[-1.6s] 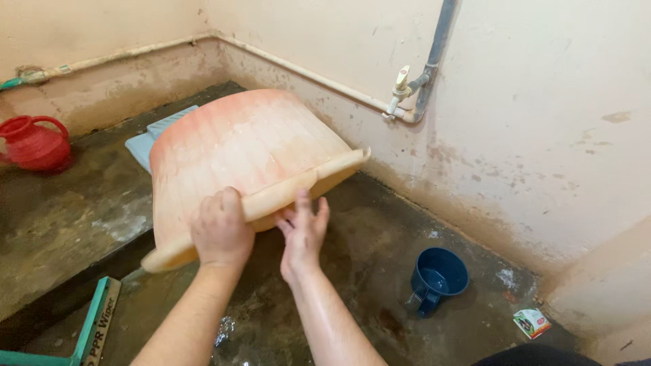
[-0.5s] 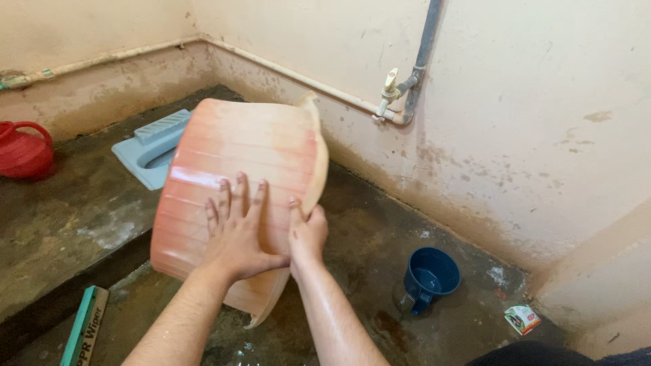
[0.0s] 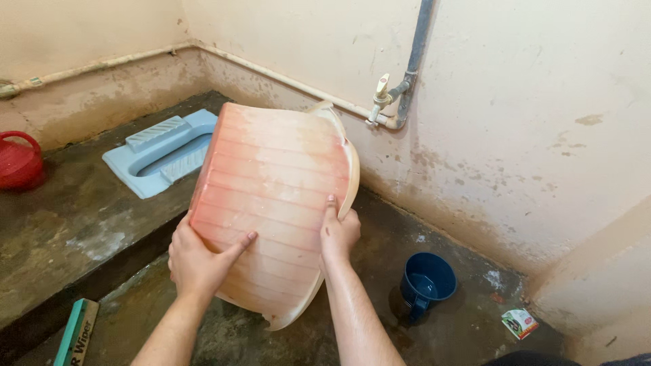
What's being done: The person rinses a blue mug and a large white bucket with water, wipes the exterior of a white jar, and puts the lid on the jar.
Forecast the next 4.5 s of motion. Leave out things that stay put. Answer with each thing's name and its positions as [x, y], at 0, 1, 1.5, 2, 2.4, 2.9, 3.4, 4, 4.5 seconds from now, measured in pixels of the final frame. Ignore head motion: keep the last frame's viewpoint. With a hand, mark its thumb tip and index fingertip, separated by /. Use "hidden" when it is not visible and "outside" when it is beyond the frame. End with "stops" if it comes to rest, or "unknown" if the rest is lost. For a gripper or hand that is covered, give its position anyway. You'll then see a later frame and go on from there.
large cream and pink plastic bucket: [273, 208] [342, 121] [349, 168] [364, 172] [332, 194] [322, 188] [309, 196] [307, 226] [317, 223]
left hand: [254, 241]/[195, 217] [317, 215]/[257, 165] [339, 241]/[287, 188] [340, 264]/[297, 223] [332, 277]/[301, 239] [313, 255]/[280, 232] [296, 235]/[267, 227] [261, 264]/[230, 267] [306, 294]/[294, 270]
right hand: [332, 198]/[330, 204] [428, 170]/[415, 166] [422, 204]/[415, 202] [427, 200]/[422, 212] [387, 214]/[391, 210] [352, 214]/[377, 214] [307, 234]/[330, 230] [290, 299]/[301, 285] [335, 291]/[334, 290]

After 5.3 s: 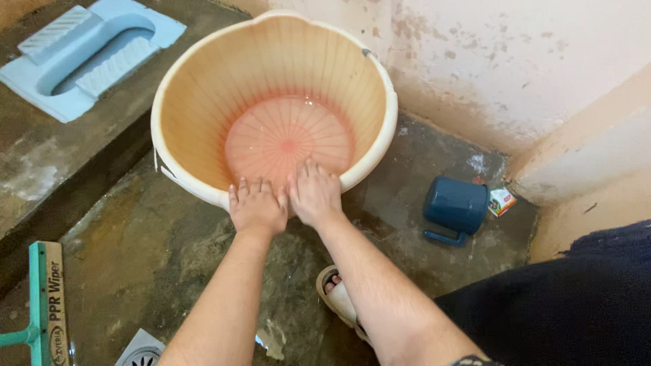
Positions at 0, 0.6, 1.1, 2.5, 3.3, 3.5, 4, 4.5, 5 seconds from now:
large cream and pink plastic bucket: [275, 114] [275, 114] [275, 114] [275, 114] [275, 114] [288, 130] [345, 169] [350, 174] [358, 170]
dark blue plastic mug: [456, 206] [456, 206] [456, 206] [429, 52] [339, 166] [394, 211] stops
left hand: [282, 191]/[266, 181] [335, 157]/[312, 131] [367, 163]/[351, 134] [367, 165]/[348, 140] [323, 182]/[297, 164] [319, 181]/[295, 163] [284, 181]/[254, 155] [285, 186]/[229, 163] [290, 196]/[237, 177]
right hand: [290, 177]/[302, 162] [355, 136]/[375, 112] [426, 128]/[454, 113] [389, 88]/[390, 88] [347, 172]/[344, 171] [355, 183]/[351, 170] [401, 185]/[432, 172] [349, 159]/[353, 133] [299, 153]/[304, 126]

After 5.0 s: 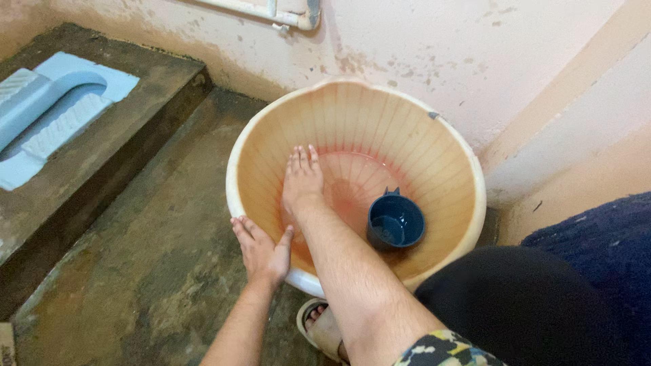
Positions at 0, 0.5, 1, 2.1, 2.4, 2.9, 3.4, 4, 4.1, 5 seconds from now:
large cream and pink plastic bucket: [356, 191] [394, 184] stops
left hand: [292, 226]/[235, 215] [138, 190]/[92, 152] [30, 201]/outside [54, 213]/[6, 194] [44, 204]/outside [97, 169]/[64, 148] [123, 88]/[96, 62] outside outside unknown
right hand: [293, 182]/[293, 154] [196, 170]/[199, 132] [27, 169]/[11, 115] [48, 193]/[43, 147] [64, 188]/[55, 147] [102, 146]/[98, 106] [139, 72]/[154, 32] outside outside unknown

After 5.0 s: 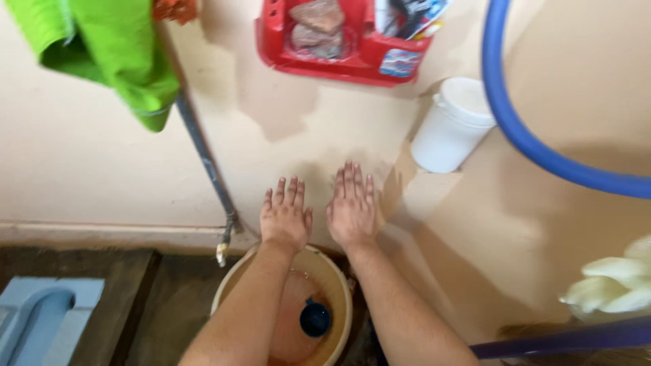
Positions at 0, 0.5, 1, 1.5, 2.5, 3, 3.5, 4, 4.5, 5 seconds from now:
white plastic jar: [448, 134] [448, 134] [448, 134] [425, 119] [395, 149] [307, 197] [56, 336] outside outside outside
round white jar lid: [469, 101] [469, 101] [469, 101] [459, 81] [429, 123] [338, 172] [80, 296] outside outside outside
left hand: [309, 211]/[299, 182] [362, 166]/[355, 135] [368, 163]/[361, 130] [419, 155]/[411, 107] [376, 183]/[375, 148] [275, 199]/[264, 194] outside/[63, 319] outside outside outside
right hand: [334, 201]/[344, 169] [413, 136]/[444, 93] [409, 117]/[438, 97] [425, 105]/[455, 76] [381, 161]/[445, 97] [306, 196]/[362, 151] [69, 327]/[142, 226] outside outside outside

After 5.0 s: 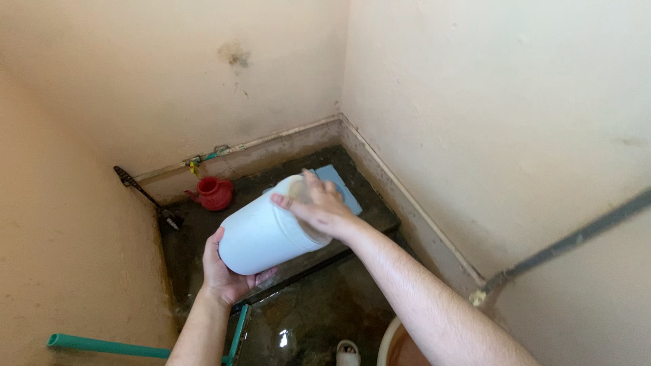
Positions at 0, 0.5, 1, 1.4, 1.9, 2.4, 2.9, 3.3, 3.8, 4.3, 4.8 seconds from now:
white plastic jar: [270, 231] [265, 207] [244, 191] [224, 170] [202, 152] [200, 147] [212, 140] [220, 132] [195, 133] [207, 127] [189, 125]
round white jar lid: [306, 209] [297, 180] [272, 164] [251, 147] [228, 127] [225, 124] [234, 113] [245, 105] [247, 81] [248, 117] [228, 131]
left hand: [220, 228]/[255, 228] [218, 209]/[249, 210] [199, 194]/[233, 194] [178, 172]/[214, 177] [157, 153]/[196, 161] [157, 149]/[193, 160] [173, 142]/[211, 153] [180, 137]/[211, 146] [160, 135]/[202, 128] [162, 124]/[202, 121] [148, 129]/[188, 126]
right hand: [274, 211]/[304, 167] [270, 174]/[296, 155] [252, 171]/[274, 141] [223, 139]/[259, 125] [202, 124]/[244, 103] [199, 119]/[225, 99] [223, 121]/[240, 97] [224, 108]/[242, 90] [248, 57]/[237, 78] [236, 93]/[232, 106] [188, 53]/[185, 52]

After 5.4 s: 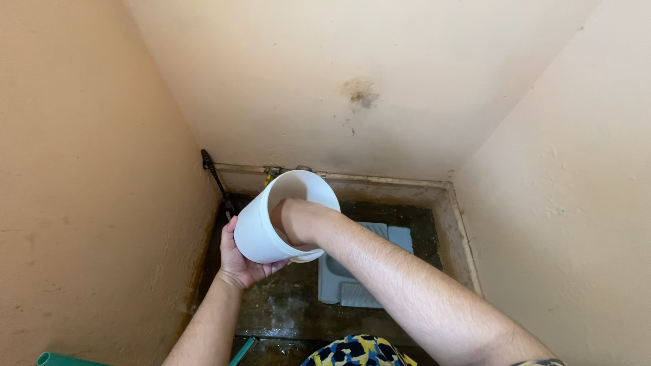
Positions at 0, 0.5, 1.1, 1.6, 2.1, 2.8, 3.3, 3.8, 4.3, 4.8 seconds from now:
white plastic jar: [282, 220] [286, 231] [284, 231] [287, 240] [253, 245] [171, 309] [139, 325] [133, 326] [122, 332] [112, 338]
round white jar lid: [308, 256] hidden hidden hidden [290, 270] [222, 307] [192, 324] [185, 326] [178, 328] [168, 330]
left hand: [232, 216]/[273, 218] [237, 218]/[275, 223] [234, 220]/[272, 225] [237, 223]/[273, 230] [201, 254]/[243, 244] [121, 352]/[170, 315] outside/[135, 331] outside/[126, 335] outside/[115, 340] outside/[107, 344]
right hand: [280, 240]/[276, 237] [273, 261]/[268, 258] [272, 267]/[265, 264] [267, 255]/[260, 250] [262, 250]/[255, 245] [229, 207]/[227, 206] [213, 190]/[208, 191] [194, 175]/[186, 175] [190, 175]/[187, 175] [175, 198]/[171, 196]

